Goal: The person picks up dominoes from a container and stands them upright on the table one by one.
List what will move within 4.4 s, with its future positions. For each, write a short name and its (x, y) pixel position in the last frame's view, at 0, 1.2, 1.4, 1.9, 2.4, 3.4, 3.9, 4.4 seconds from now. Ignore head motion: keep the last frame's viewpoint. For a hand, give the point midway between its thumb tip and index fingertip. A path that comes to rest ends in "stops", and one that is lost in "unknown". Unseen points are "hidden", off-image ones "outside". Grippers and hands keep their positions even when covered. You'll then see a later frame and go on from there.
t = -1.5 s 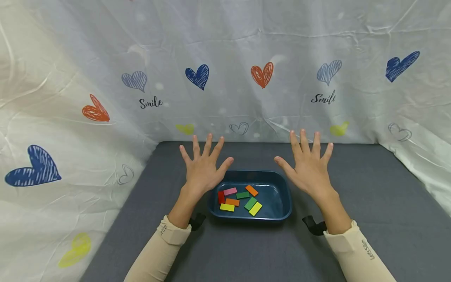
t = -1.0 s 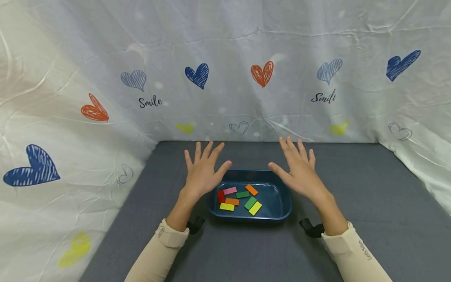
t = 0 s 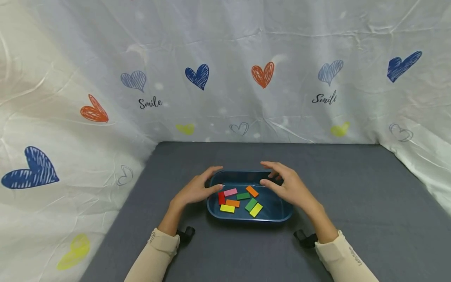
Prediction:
right hand: (260, 174) (248, 191) (247, 190) (248, 199) (248, 204) (245, 207) (246, 211) (247, 213)

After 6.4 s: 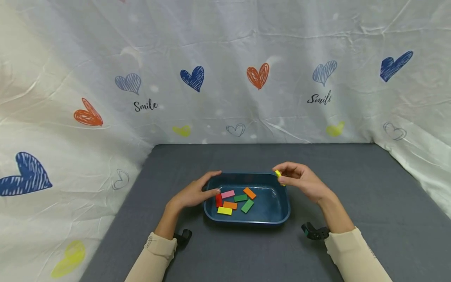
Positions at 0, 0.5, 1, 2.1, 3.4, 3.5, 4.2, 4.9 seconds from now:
yellow domino: (280, 176) (293, 177) (294, 182) stops
right hand: (274, 178) (289, 175) (291, 182) (291, 182) (277, 165) (270, 169) (242, 198) (242, 204)

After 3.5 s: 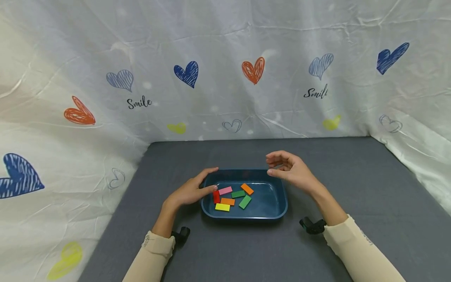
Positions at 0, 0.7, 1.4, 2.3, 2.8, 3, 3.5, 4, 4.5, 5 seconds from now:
green domino: (245, 202) (245, 202) (242, 204) hidden hidden hidden (242, 214) (243, 212) (263, 189) (297, 171)
right hand: (267, 165) (240, 194) (239, 201) (236, 212) (237, 210) (238, 209) (239, 211) (240, 210) (261, 191) (293, 171)

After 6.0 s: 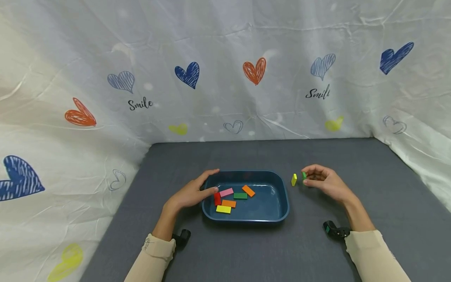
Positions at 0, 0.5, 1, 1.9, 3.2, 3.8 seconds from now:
right hand: (302, 177) (298, 181) (298, 181) (295, 166) (236, 195) (234, 202)

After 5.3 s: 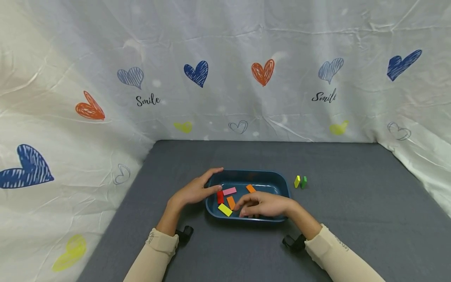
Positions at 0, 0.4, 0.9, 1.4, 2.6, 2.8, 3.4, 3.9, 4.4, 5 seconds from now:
dark green domino: hidden hidden (244, 215) (249, 207) (314, 170) (318, 173) (314, 179) stops
right hand: (237, 212) (239, 211) (241, 214) (246, 209) (310, 170) (314, 173) (310, 179) (308, 182) stops

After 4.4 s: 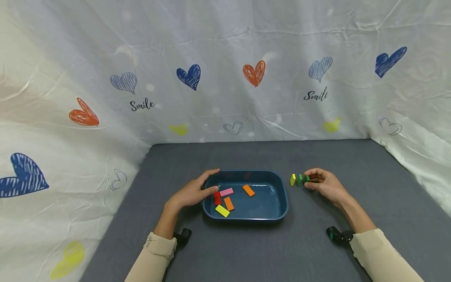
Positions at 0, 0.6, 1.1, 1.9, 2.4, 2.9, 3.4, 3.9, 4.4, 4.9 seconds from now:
orange domino: (249, 190) (249, 190) (249, 190) (249, 190) (249, 190) (249, 190) (245, 194) (245, 199) (245, 200) (242, 210)
right hand: (302, 180) (302, 179) (304, 173) (268, 171) (250, 182) (246, 187) (241, 191) (239, 196) (239, 201) (236, 209)

